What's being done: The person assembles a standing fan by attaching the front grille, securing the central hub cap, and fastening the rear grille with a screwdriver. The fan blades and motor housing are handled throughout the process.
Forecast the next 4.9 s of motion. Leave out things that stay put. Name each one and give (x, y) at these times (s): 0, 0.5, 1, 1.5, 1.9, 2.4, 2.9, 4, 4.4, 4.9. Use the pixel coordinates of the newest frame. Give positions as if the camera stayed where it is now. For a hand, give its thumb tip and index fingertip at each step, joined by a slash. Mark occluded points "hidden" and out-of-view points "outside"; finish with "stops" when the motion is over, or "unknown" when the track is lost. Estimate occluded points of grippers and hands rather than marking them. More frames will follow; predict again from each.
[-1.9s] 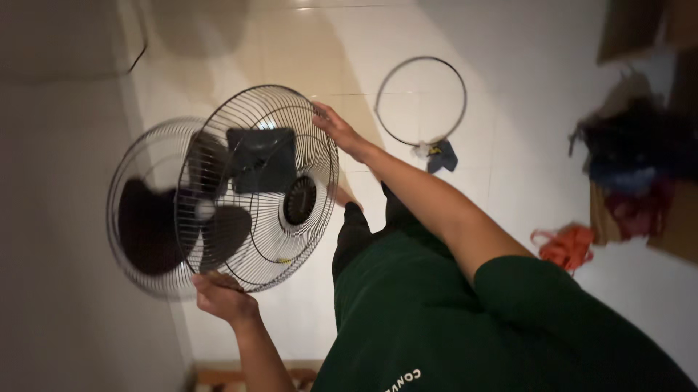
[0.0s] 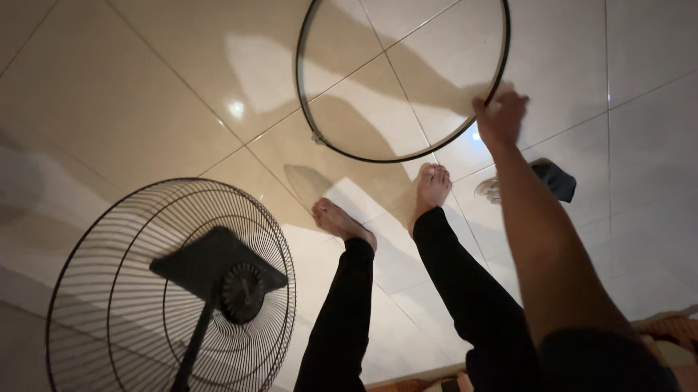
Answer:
black wire front fan grille: hidden (195, 339) outside outside hidden outside outside hidden hidden outside
black fan rim ring with clip: (402, 60) (439, 62) hidden hidden hidden hidden hidden hidden hidden hidden
right hand: (478, 100)/(501, 92) (547, 72)/(549, 58) unknown

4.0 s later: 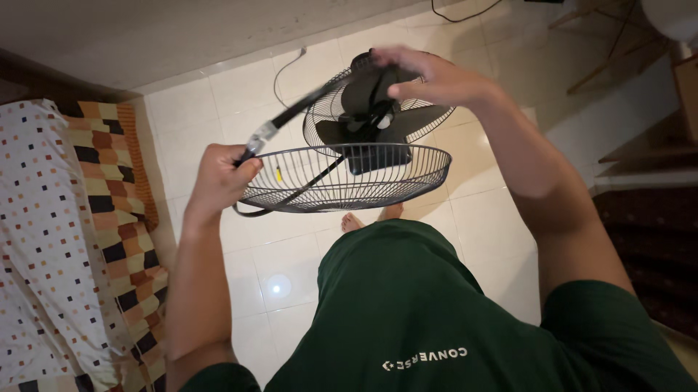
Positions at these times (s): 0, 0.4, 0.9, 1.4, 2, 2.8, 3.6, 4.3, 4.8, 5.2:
black wire front fan grille: (344, 177) (350, 140) (371, 126) (386, 103) (382, 96) (381, 96) (384, 93) (372, 40) (380, 23) (381, 43)
black fan rim ring with clip: (314, 139) (359, 155) (371, 129) (389, 101) (382, 96) (379, 95) (381, 96) (366, 34) (372, 18) (377, 39)
left hand: (255, 161)/(249, 176) (272, 143)/(268, 160) (291, 103)/(289, 120) (315, 89)/(312, 97) (312, 88)/(307, 93) (311, 84)/(307, 89) (307, 86)/(306, 89) (289, 9)/(290, 19) outside outside
right hand: (396, 96)/(382, 52) (435, 98)/(436, 90) (458, 78)/(452, 74) (461, 51)/(460, 47) (450, 51)/(450, 48) (449, 55)/(452, 48) (458, 66)/(455, 53) (453, 74)/(454, 64) (459, 78)/(473, 69) (453, 91)/(458, 79)

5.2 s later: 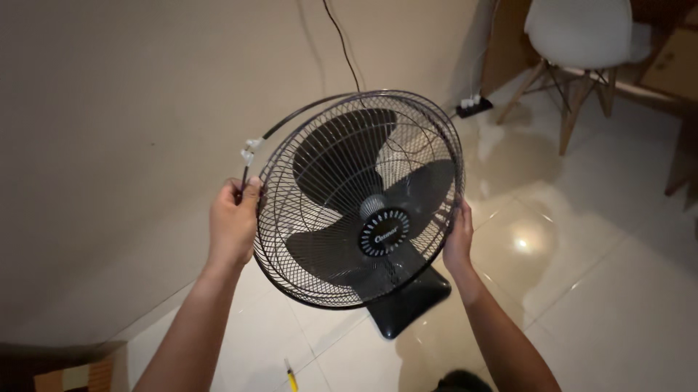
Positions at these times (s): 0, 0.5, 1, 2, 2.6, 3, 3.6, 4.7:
black wire front fan grille: (358, 203) (353, 189) (358, 180) (353, 194) (356, 190) (358, 185) (368, 191) (364, 184)
black fan rim ring with clip: (352, 200) (344, 190) (351, 177) (342, 192) (345, 187) (349, 181) (366, 190) (362, 182)
left hand: (254, 179)/(258, 190) (255, 184)/(257, 190) (261, 178)/(260, 178) (268, 187)/(271, 174) (264, 194)/(274, 178) (261, 188)/(265, 183) (284, 177)/(283, 164) (281, 167)/(282, 151)
right hand: (459, 208)/(456, 195) (455, 203)/(450, 193) (462, 204)/(458, 194) (463, 202)/(452, 192) (470, 201)/(460, 199) (471, 194)/(464, 197) (466, 198)/(458, 199) (463, 198)/(456, 193)

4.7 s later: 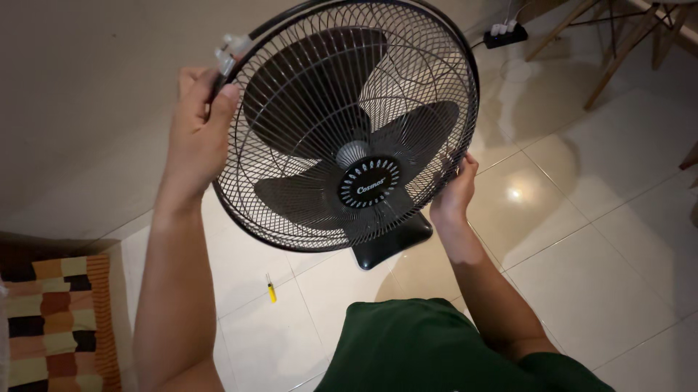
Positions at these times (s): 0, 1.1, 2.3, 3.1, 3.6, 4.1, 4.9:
black wire front fan grille: (347, 125) (351, 128) (349, 141) stops
black fan rim ring with clip: (345, 123) (351, 125) (354, 135) (358, 135) (353, 134) (356, 131) (358, 123)
left hand: (232, 88)/(236, 68) (242, 82)/(244, 76) (244, 104)/(244, 78) (230, 88)/(231, 67) (228, 89)/(229, 69) (232, 90)/(232, 71) (246, 106)/(239, 132)
right hand: (464, 158)/(458, 150) (466, 150)/(454, 142) (472, 148)/(454, 138) (443, 146)/(465, 128) (435, 148)/(452, 120) (450, 151)/(460, 136) (467, 144)/(471, 135)

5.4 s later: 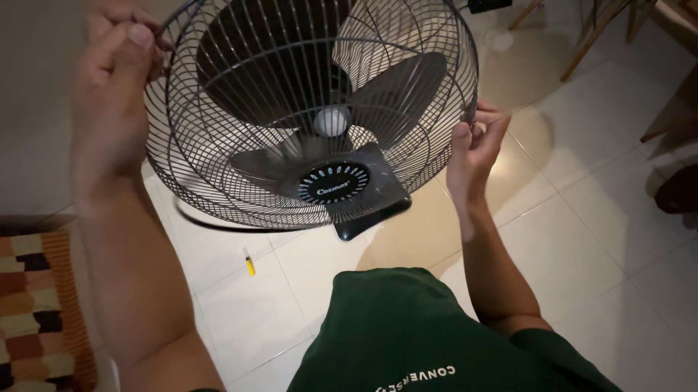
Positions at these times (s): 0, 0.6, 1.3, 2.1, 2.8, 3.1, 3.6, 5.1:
black wire front fan grille: (311, 114) (393, 199) (499, 222) (471, 210) (423, 240) (450, 248) stops
black fan rim ring with clip: (267, 191) (267, 191) (267, 191) (267, 191) (257, 302) (246, 299) (254, 312) (272, 232)
small yellow-handled screwdriver: (250, 264) (250, 264) (250, 264) (250, 264) (250, 264) (250, 264) (249, 293) (392, 174)
left hand: (145, 31)/(162, 52) (229, 182)/(235, 191) (319, 304)/(314, 308) (324, 305)/(309, 300) (299, 341)/(288, 336) (293, 342)/(283, 342) (297, 344)/(287, 345) (209, 222)/(213, 202)
right hand: (461, 123)/(474, 113) (529, 216)/(538, 194) (486, 257)/(494, 255) (469, 276)/(463, 270) (421, 281)/(424, 277) (303, 279)/(304, 277) (263, 294)/(257, 293) (370, 199)/(370, 181)

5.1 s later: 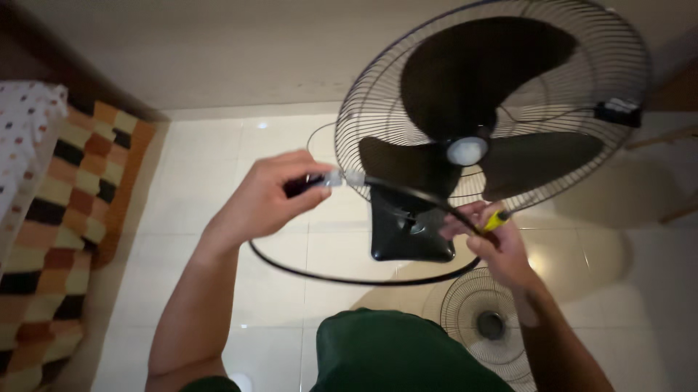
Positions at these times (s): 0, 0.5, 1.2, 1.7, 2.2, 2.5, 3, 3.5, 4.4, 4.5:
black fan rim ring with clip: (366, 229) (473, 102) (449, 89) (456, 102) (448, 114) (442, 114) (448, 115) (447, 105) outside hidden
small yellow-handled screwdriver: (495, 221) (670, 82) (597, 82) (608, 105) (612, 120) (623, 112) (636, 112) (643, 86) (626, 63) (644, 54)
left hand: (326, 195)/(334, 176) outside outside (344, 65)/(341, 42) (340, 72)/(336, 60) (327, 68)/(326, 53) (343, 61)/(336, 43) (345, 51)/(337, 31) outside outside
right hand: (469, 238)/(476, 219) (635, 76)/(655, 84) (582, 54)/(593, 59) (594, 73)/(602, 78) (594, 75)/(600, 89) (606, 77)/(606, 95) (621, 76)/(617, 89) (620, 65)/(621, 67) outside outside

